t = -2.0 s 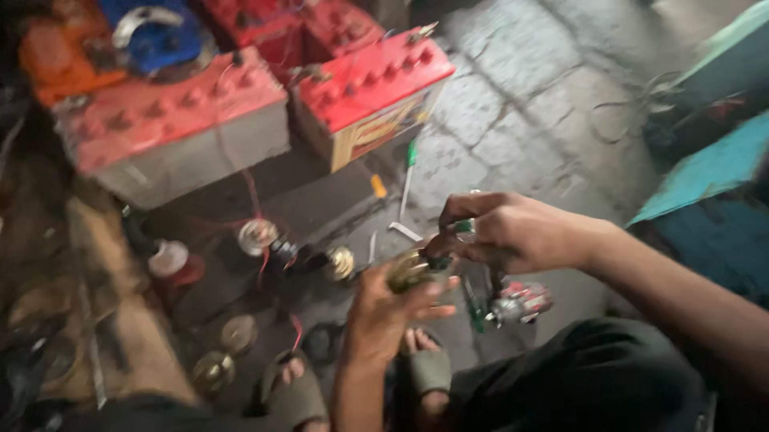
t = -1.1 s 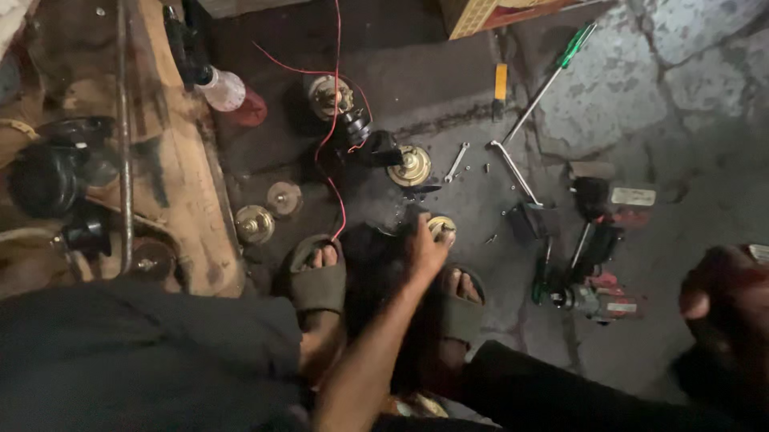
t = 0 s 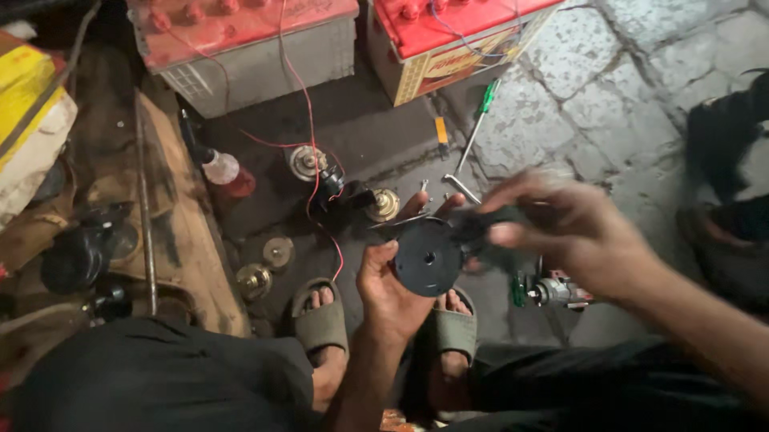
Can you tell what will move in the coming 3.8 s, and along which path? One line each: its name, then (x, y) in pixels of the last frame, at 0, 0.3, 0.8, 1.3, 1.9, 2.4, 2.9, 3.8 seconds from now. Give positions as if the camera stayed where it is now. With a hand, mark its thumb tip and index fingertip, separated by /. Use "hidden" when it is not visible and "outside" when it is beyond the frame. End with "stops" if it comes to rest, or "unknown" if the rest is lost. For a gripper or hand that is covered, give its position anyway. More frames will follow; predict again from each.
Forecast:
black plastic horn housing: (427, 256) (405, 259) (419, 267) (406, 257) (413, 279) (432, 274) (429, 285) (422, 271)
dark green rag: (483, 229) (379, 314) (435, 259) (404, 307) (444, 290) (413, 312) (416, 270) (432, 304)
left hand: (389, 246)/(423, 198) (340, 233)/(386, 204) (354, 232)/(391, 208) (357, 239)/(402, 216) (336, 254)/(379, 214) (359, 248)/(408, 214) (372, 247)/(415, 218) (356, 249)/(397, 211)
right hand: (498, 246)/(482, 228) (415, 358)/(375, 316) (427, 289)/(391, 258) (425, 314)/(393, 290) (468, 318)/(429, 295) (448, 368)/(386, 335) (441, 315)/(407, 272) (442, 347)/(416, 304)

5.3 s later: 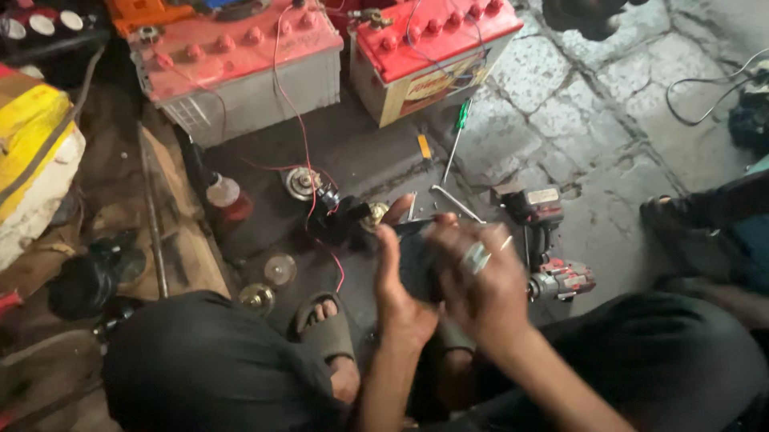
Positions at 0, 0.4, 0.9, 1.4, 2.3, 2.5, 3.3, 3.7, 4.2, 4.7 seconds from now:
black plastic horn housing: (419, 258) (427, 258) (437, 289) (447, 305) (445, 295) (444, 290) (458, 295) (444, 289) (441, 287) (447, 296)
dark green rag: hidden (533, 217) (477, 223) (474, 230) (463, 284) (454, 319) (463, 312) (479, 319) (547, 251) (547, 246)
left hand: (373, 232)/(404, 197) (452, 291)/(408, 199) (442, 328)/(468, 291) (438, 354)/(468, 309) (462, 299)/(464, 246) (466, 308)/(462, 251) (476, 296)/(471, 253) (477, 298)/(461, 241) (471, 296)/(453, 249) (489, 328)/(463, 252)
right hand: (443, 275)/(428, 243) (524, 231)/(516, 203) (535, 268)/(511, 258) (505, 276)/(478, 254) (494, 305)/(482, 288) (488, 327)/(453, 302) (476, 370)/(478, 357) (453, 354)/(454, 302) (623, 230)/(555, 224) (556, 255)/(563, 234)

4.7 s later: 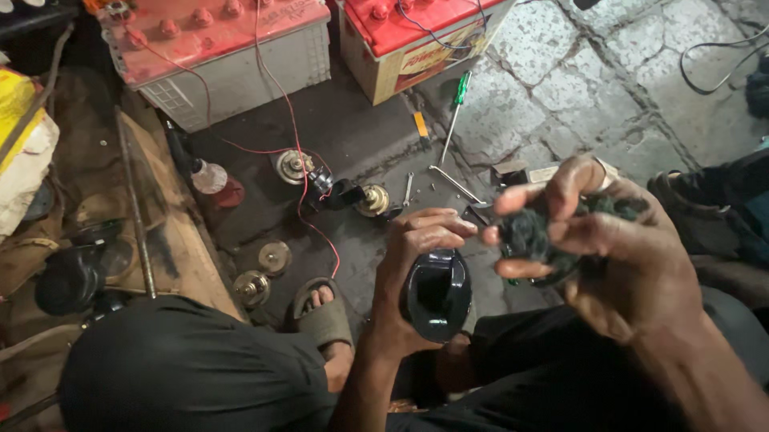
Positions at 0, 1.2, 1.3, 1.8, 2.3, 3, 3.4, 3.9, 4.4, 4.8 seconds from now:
black plastic horn housing: (437, 292) (427, 252) (430, 250) (429, 249) (418, 245) (422, 247) (421, 248) (415, 238) (402, 242) (405, 236)
dark green rag: (547, 236) (515, 202) (503, 210) (473, 200) (477, 198) hidden hidden (436, 202) (425, 241) (406, 281)
left hand: (483, 325)/(454, 244) (354, 234)/(422, 210) (353, 232)/(423, 209) (352, 235)/(425, 186) (331, 237)/(408, 178) (345, 235)/(421, 183) (345, 234)/(422, 181) (335, 225)/(405, 179) (339, 231)/(391, 179) (340, 227)/(386, 176)
right hand: (557, 246)/(565, 223) (580, 105)/(505, 217) (546, 108)/(500, 224) (488, 120)/(483, 221) (494, 120)/(490, 221) (477, 131)/(475, 219) (462, 152)/(464, 226) (443, 226)/(427, 184) (429, 273)/(407, 255) (427, 286)/(422, 281)

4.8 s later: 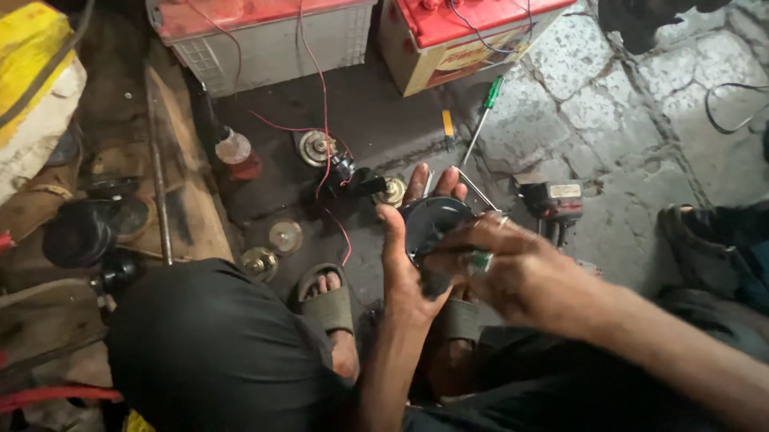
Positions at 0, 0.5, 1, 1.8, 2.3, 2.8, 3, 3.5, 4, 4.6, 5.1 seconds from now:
black plastic horn housing: (435, 230) (427, 238) (415, 222) (472, 252) (491, 149) (503, 103) (510, 112) (546, 71) (481, 211) (448, 212) (424, 219)
dark green rag: (437, 274) (447, 244) (470, 244) (452, 258) (463, 243) (451, 230) (452, 228) (449, 229) (491, 196) (462, 236) (568, 201)
left hand: (374, 213)/(422, 170) (377, 211)/(424, 167) (424, 244)/(380, 139) (502, 244)/(504, 182) (516, 206)/(559, 170) (526, 186)/(560, 147) (524, 196)/(559, 150) (548, 182)/(612, 135) (483, 231)/(551, 131) (450, 216)/(482, 140) (457, 229)/(475, 135)
right hand: (457, 281)/(455, 275) (466, 282)/(454, 260) (490, 229)/(466, 216) (455, 227)/(443, 224) (475, 215)/(460, 204) (459, 196)/(441, 179) (455, 191)/(439, 177) (459, 190)/(438, 171) (514, 198)/(486, 165) (480, 217)/(478, 198) (609, 249)/(576, 201)

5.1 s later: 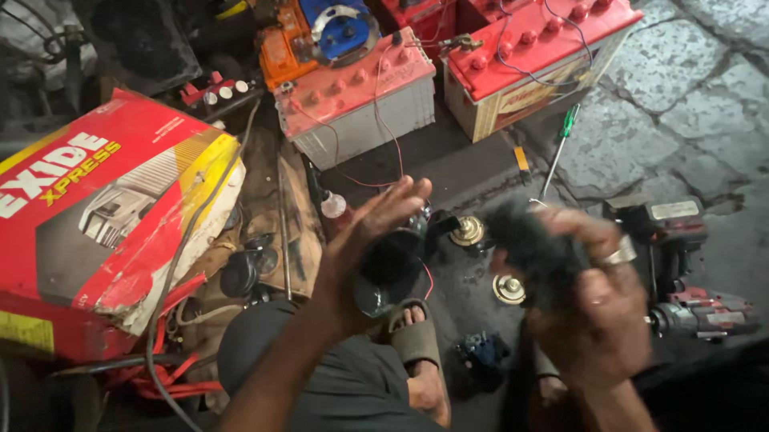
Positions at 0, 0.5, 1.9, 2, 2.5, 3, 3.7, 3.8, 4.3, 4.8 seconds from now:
black plastic horn housing: (388, 271) (411, 270) (492, 420) (466, 377) (456, 303) (466, 280) (482, 278) (490, 291) (493, 298) (492, 301)
dark green rag: (535, 250) (421, 270) (371, 283) (416, 269) (741, 220) (547, 367) hidden hidden hidden hidden
left hand: (429, 277)/(418, 207) (436, 277)/(421, 219) outside/(511, 403) outside/(506, 382) (486, 298)/(471, 264) (490, 266)/(475, 232) (498, 284)/(496, 246) (509, 311)/(508, 253) (500, 306)/(513, 266) (482, 320)/(518, 275)
right hand: (573, 297)/(549, 249) (439, 317)/(409, 277) (425, 301)/(397, 295) (436, 280)/(414, 249) (701, 226)/(699, 201) (557, 351)/(515, 287) (500, 347)/(507, 324) (529, 330)/(529, 319) (516, 314)/(526, 292) (553, 333)/(551, 323)

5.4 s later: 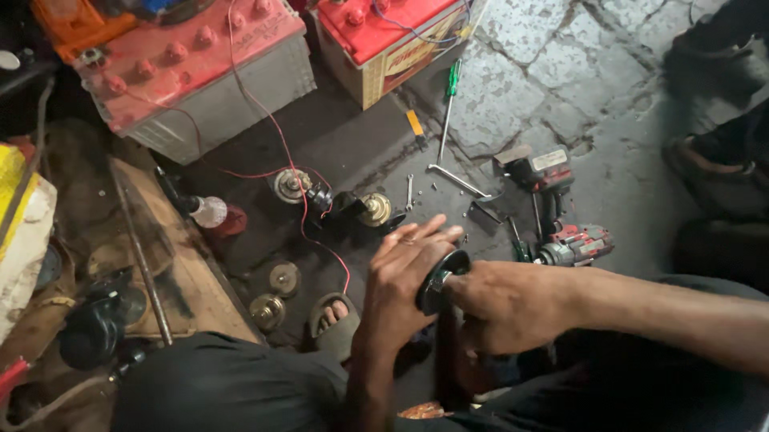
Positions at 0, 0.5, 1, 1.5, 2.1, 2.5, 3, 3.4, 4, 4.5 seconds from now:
black plastic horn housing: (441, 281) (436, 277) (393, 267) (452, 299) (446, 329) (426, 319) (435, 313) (422, 250) (423, 265) (452, 268)
dark green rag: hidden hidden (518, 280) (519, 269) (520, 256) (521, 248) (581, 275) (570, 247) (461, 292) (481, 258)
left hand: (456, 275)/(453, 245) (451, 272)/(446, 242) (411, 259)/(411, 231) (460, 311)/(469, 274) (437, 367)/(445, 321) (419, 367)/(461, 308) (453, 327)/(475, 292) (432, 264)/(432, 216) (376, 282)/(430, 219) (388, 258)/(441, 225)
right hand: (472, 350)/(466, 318) (477, 345)/(440, 285) (546, 267)/(496, 251) (504, 322)/(492, 301) (491, 312)/(487, 310) (542, 272)/(476, 263) (626, 249)/(587, 233) (613, 282)/(595, 217) (477, 318)/(446, 281) (512, 296)/(471, 254)

